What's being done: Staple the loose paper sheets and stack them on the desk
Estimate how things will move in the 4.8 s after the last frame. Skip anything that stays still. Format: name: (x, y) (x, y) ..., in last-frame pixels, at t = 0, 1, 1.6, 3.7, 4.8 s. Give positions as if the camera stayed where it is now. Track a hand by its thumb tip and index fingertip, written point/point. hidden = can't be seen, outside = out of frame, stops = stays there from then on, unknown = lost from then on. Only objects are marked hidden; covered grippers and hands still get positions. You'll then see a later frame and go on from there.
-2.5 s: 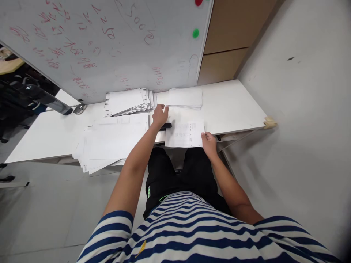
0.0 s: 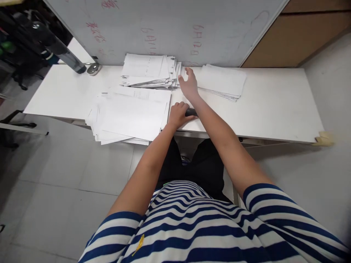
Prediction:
set of white paper sheets: (223, 80) (223, 77) (224, 79) (244, 74) (208, 131)
left hand: (195, 116)/(189, 110) (195, 116)/(189, 109) (195, 116)/(189, 109) (197, 113)/(190, 102) (193, 131)/(189, 128)
right hand: (176, 72)/(181, 70) (226, 86)/(229, 81) (221, 88)/(229, 81) (227, 100)/(230, 91) (226, 140)/(246, 133)

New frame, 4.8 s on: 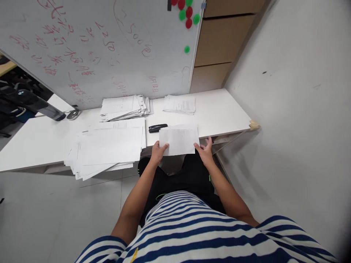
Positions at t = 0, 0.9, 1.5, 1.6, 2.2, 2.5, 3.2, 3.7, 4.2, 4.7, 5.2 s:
black stapler: (158, 128) (158, 128) (158, 128) (158, 128) (162, 128) (162, 130) (163, 132) (157, 132) (163, 133) stops
set of white paper sheets: (179, 140) (168, 129) (179, 147) (180, 148) (190, 139) (187, 136) (184, 138) (183, 139) (186, 138) (198, 136) (165, 112)
left hand: (168, 143)/(165, 142) (163, 137)/(159, 132) (169, 148)/(167, 146) (170, 150)/(169, 149) (164, 131)/(160, 126) (164, 135)/(160, 130) (163, 115)/(163, 117) (172, 122)/(169, 120) (159, 124)/(160, 129) (159, 125)/(160, 131) (159, 127)/(159, 131)
right hand: (195, 143)/(207, 134) (179, 134)/(179, 133) (192, 152)/(191, 155) (194, 154)/(193, 156) (203, 146)/(201, 148) (200, 144)/(198, 146) (197, 145)/(196, 147) (196, 149)/(194, 152) (201, 146)/(199, 151) (212, 144)/(209, 149) (178, 117)/(180, 123)

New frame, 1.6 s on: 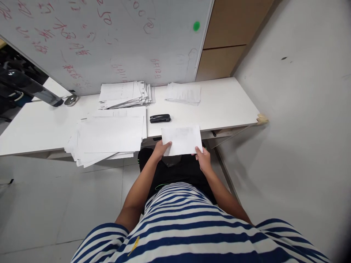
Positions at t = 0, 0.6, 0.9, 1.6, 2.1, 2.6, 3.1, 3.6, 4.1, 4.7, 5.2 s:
black stapler: (160, 118) (163, 118) (164, 121) (165, 123) (158, 123) (165, 124) (167, 123) (167, 123) (166, 124) (167, 121) (168, 121)
set of white paper sheets: (182, 140) (193, 131) (190, 128) (187, 130) (186, 131) (189, 130) (201, 128) (167, 101) (120, 92) stops
left hand: (172, 142)/(170, 141) (166, 122)/(162, 117) (166, 126)/(162, 121) (166, 104)/(165, 107) (175, 113)/(172, 110) (161, 114)/(162, 120) (161, 115)/(161, 121) (161, 118)/(161, 121) (161, 118)/(161, 120) (160, 114)/(162, 119) (160, 114)/(162, 119)
right hand: (196, 147)/(195, 149) (206, 139)/(204, 141) (203, 137)/(201, 138) (200, 138)/(199, 140) (198, 142)/(196, 144) (204, 139)/(201, 144) (216, 138)/(212, 143) (182, 107)/(183, 113) unknown

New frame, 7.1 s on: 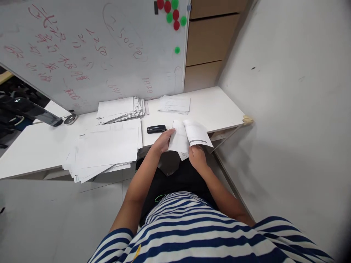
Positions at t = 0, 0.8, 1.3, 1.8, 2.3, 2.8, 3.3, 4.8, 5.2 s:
set of white printed sheets: (189, 136) (167, 138) (172, 139) (168, 129) (166, 131) (186, 141) (183, 137) (180, 138) (190, 138)
right hand: (190, 146)/(188, 151) (182, 146)/(176, 138) (189, 144)/(191, 140) (184, 130)/(185, 130) (181, 134)/(181, 133) (199, 144)/(198, 144) (197, 141)/(196, 140) (195, 143)/(194, 144) (207, 144)/(205, 144)

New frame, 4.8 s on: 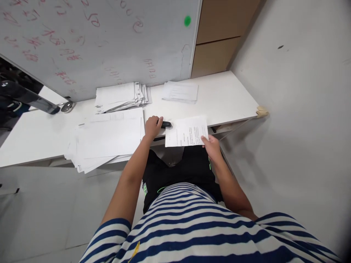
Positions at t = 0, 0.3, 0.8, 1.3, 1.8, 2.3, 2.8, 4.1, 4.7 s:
black stapler: (164, 125) (165, 124) (163, 123) (161, 123) (164, 121) (163, 120) (163, 120) (154, 119) (154, 119)
set of white printed sheets: (187, 131) (198, 132) (184, 121) (119, 96) (115, 95) stops
set of white printed sheets: (181, 91) (181, 91) (181, 91) (181, 91) (181, 91) (179, 91) (180, 91) (196, 117) (176, 131)
left hand: (162, 117)/(160, 123) (162, 117)/(160, 124) (163, 120)/(161, 122) (162, 119)/(161, 122) (162, 116)/(160, 121) (160, 115)/(159, 121) (159, 115)/(158, 121) (168, 113)/(184, 119) (167, 127)/(171, 130)
right hand: (202, 137)/(200, 138) (215, 139)/(212, 138) (200, 127)/(198, 129) (132, 92)/(137, 93) (178, 99)/(185, 94) (187, 100)/(188, 92) (181, 99)/(184, 94) (196, 132)/(193, 132) (188, 141)/(179, 133)

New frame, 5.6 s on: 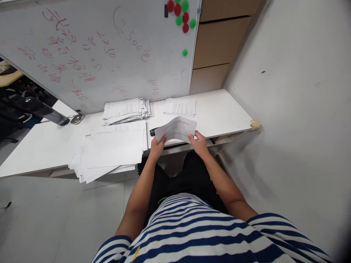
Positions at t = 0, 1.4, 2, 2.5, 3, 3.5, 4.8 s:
black stapler: (154, 132) (162, 131) (162, 134) (162, 134) (159, 134) (162, 134) (164, 134)
set of white printed sheets: (176, 129) (186, 141) (181, 142) (182, 143) (181, 144) (192, 139) (125, 110)
left hand: (165, 136)/(164, 133) (163, 134)/(160, 130) (162, 137)/(162, 132) (169, 118)/(167, 121) (171, 119)/(167, 117) (165, 138)/(164, 134) (167, 135)/(163, 132)
right hand: (189, 133)/(187, 133) (200, 143)/(199, 143) (196, 144)/(194, 143) (196, 145)/(194, 146) (195, 148)/(193, 149) (206, 138)/(204, 138) (145, 107)/(149, 106)

